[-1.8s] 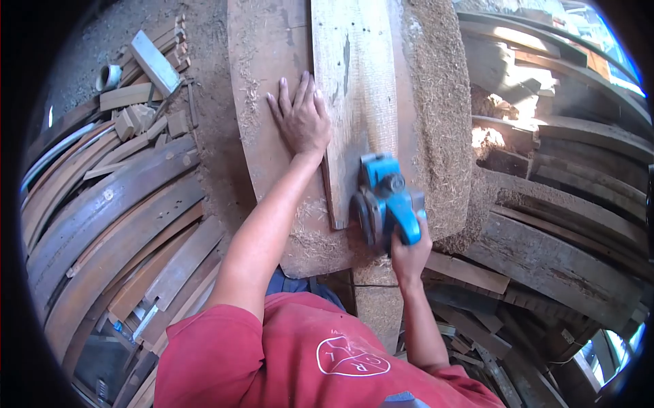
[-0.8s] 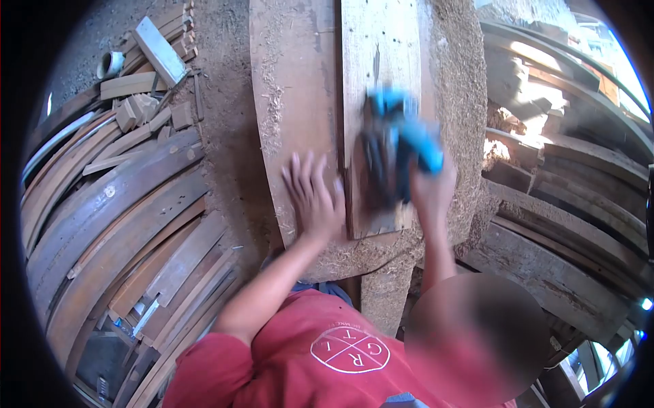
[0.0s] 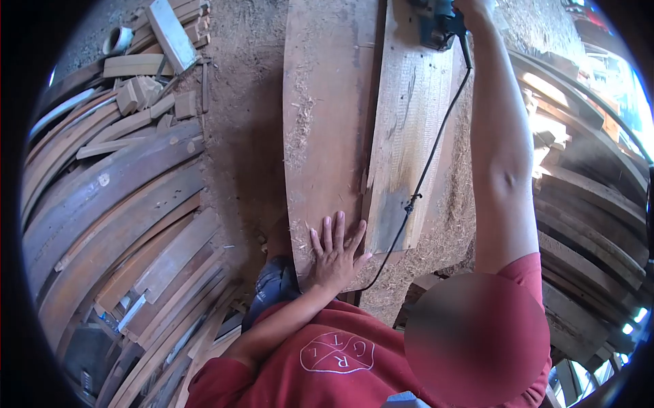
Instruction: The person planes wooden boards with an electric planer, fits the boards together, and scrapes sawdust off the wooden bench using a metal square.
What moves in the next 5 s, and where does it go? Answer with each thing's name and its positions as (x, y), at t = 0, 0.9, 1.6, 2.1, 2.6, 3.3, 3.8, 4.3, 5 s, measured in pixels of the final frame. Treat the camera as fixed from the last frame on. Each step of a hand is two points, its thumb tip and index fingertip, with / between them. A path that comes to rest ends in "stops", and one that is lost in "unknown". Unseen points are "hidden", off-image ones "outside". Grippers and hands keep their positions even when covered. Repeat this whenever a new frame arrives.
blue electric planer: (437, 20) (426, 29) (383, 220) (401, 69) (410, 58) (380, 312) (387, 305) stops
pale wooden board with grey stain: (411, 117) (411, 117) (411, 117) (411, 117) (411, 117) (411, 117) (392, 143) (381, 123) (387, 106)
left hand: (369, 256)/(361, 222) (369, 254)/(337, 215) (337, 261)/(317, 239) (366, 250)/(334, 216) (326, 242)/(298, 220) (392, 253)/(410, 227) (367, 264)/(365, 232) (322, 253)/(295, 203) (364, 251)/(349, 204)
right hand: outside (444, 9)/(449, 19) (391, 244)/(402, 230) (424, 62)/(428, 58) (429, 17)/(425, 20) (378, 331)/(386, 326) (389, 323)/(396, 319) stops

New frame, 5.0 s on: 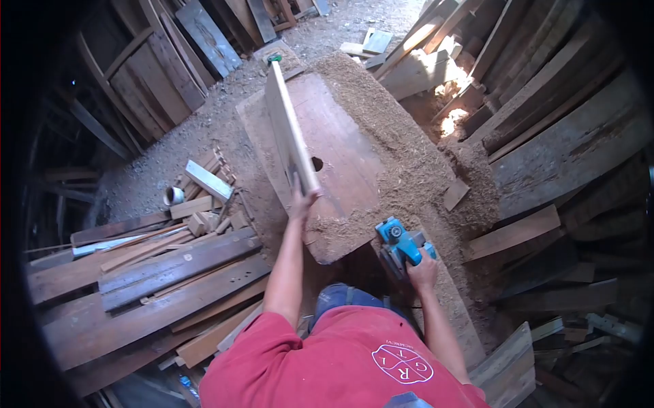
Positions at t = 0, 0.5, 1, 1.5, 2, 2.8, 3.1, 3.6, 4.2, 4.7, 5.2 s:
pale wooden board with grey stain: (290, 128) (269, 149) (259, 147) (260, 130) (260, 131) (304, 187) (335, 201) (452, 327) (469, 372) (471, 378) (476, 368)
left hand: (316, 188)/(299, 174) (275, 207)/(273, 200) (271, 177)/(253, 173) (288, 141)/(266, 144) (291, 140)/(268, 145) (355, 237)/(333, 211) (283, 171)/(283, 165) (430, 250)/(434, 251) (481, 320)/(484, 297) (486, 325)/(482, 320) (506, 308)/(514, 293)
right hand: (408, 258)/(416, 252) (408, 259)/(416, 252) (408, 257)/(416, 253) (407, 256)/(417, 252) (407, 257)/(416, 253) (357, 243)/(339, 235) (342, 221)/(351, 214) (440, 376)/(443, 367) (419, 393)/(414, 387) (420, 403)/(417, 398) (412, 398)/(406, 393)

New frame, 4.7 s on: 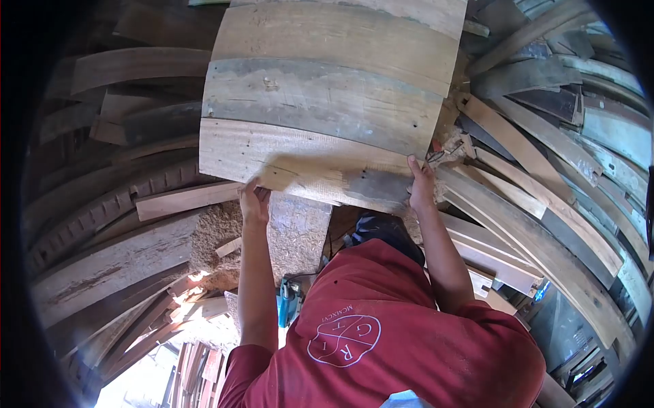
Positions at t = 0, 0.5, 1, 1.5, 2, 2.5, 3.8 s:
pale wooden board with grey stain: (309, 166) (299, 165) (292, 158) (287, 156) (294, 157) (298, 164) (285, 230)
left hand: (253, 179)/(258, 176) (222, 167)/(205, 174) (204, 118)/(214, 118) (204, 115)/(213, 115) (204, 116)/(213, 117) (234, 166)/(217, 156) (361, 337)/(363, 327)
right hand: (412, 157)/(411, 154) (415, 159)/(416, 159) (415, 161)/(417, 160) (418, 161)/(416, 160) (415, 159)/(414, 158) (413, 176)/(417, 168) (289, 315)/(279, 307)

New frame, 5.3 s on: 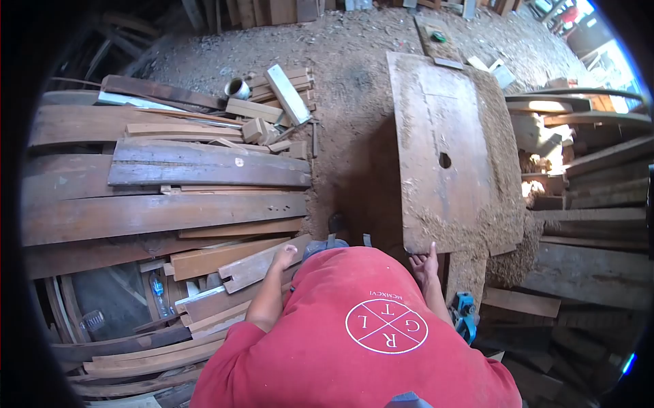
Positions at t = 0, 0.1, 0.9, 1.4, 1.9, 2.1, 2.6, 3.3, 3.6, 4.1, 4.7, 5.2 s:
plywood sheet with a hole: (455, 153) (455, 153) (455, 153) (449, 157) (456, 148) (458, 151) (461, 147) (464, 141) (463, 138) (451, 85) (364, 1) (296, 2)
left hand: (296, 250)/(295, 250) (289, 238)/(287, 237) (364, 128)/(361, 135) (398, 111)/(396, 118) (401, 104)/(402, 113) (399, 106)/(400, 113) (400, 80)/(403, 98) (398, 69)/(403, 81) (396, 70)/(401, 82) (426, 3)/(427, 9) outside (202, 1)/(201, 4)
right hand: (434, 242)/(424, 248) (438, 239)/(426, 242) (436, 240)/(432, 241) (433, 242)/(427, 244) (450, 245)/(446, 244) (451, 245)/(448, 245) (454, 246)/(451, 248) (472, 243)/(465, 250) (476, 240)/(469, 252) (459, 206)/(449, 215) (441, 23)/(438, 34) (362, 14)/(365, 25)

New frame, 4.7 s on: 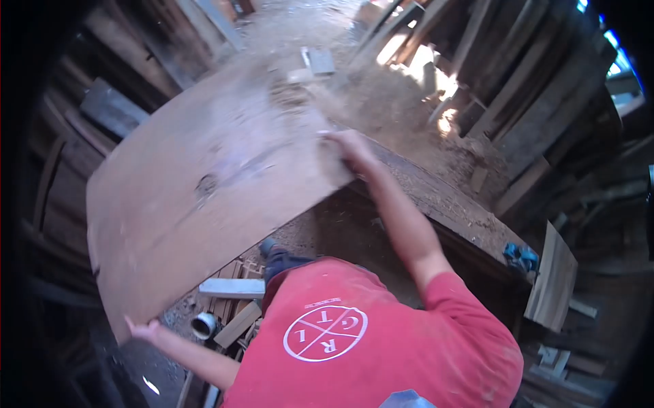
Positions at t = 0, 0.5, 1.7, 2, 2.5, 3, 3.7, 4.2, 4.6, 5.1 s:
plywood sheet with a hole: (215, 189) (167, 262) (108, 234) (118, 219) (145, 192) (138, 174) (155, 127) (164, 112) (160, 116) (160, 116)
left hand: (122, 314)/(124, 305) (105, 337)/(106, 337) (66, 224)/(64, 238) (76, 206)/(76, 225) (93, 182)/(96, 191) (98, 129)/(104, 130) (108, 104)/(110, 102) (126, 84)/(127, 80) (167, 112)/(172, 113) (230, 123)/(243, 116)
right hand: (324, 136)/(332, 150) (213, 184)/(224, 187) (149, 136)/(154, 137) (114, 152)/(118, 151) (134, 133)/(137, 134) (116, 134)/(117, 124) (162, 99)/(174, 92) (173, 197)/(176, 203) (183, 186)/(189, 193) (213, 221)/(218, 226)

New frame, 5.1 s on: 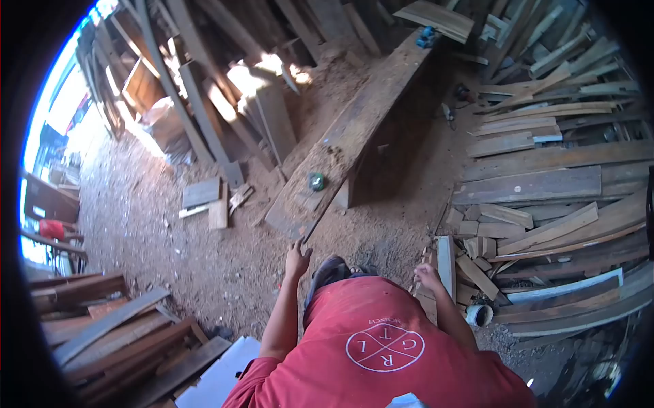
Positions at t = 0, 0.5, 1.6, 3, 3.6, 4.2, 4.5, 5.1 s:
green tape measure: (317, 182) (315, 176) hidden (461, 263) (461, 263) (461, 263) (461, 263) hidden
white painted wood piece: (446, 267) (446, 267) (446, 267) (506, 217) (495, 217) stops
metal try square: hidden hidden (489, 226) (489, 226) (454, 259) (445, 259) (461, 240) (496, 160)
left hand: (312, 249)/(302, 236) (319, 180)/(306, 168) (362, 195)/(356, 195) (370, 200)/(367, 199) (365, 207)/(361, 207) (371, 197)/(368, 194) (377, 198)/(374, 196) (496, 170)/(492, 173)
right hand: (414, 270)/(415, 267) (441, 246)/(441, 243) (452, 262)/(458, 263) (506, 219)/(511, 225) (450, 260)/(455, 269) (439, 251)/(437, 256) (456, 243)/(453, 241) (488, 191)/(487, 195)

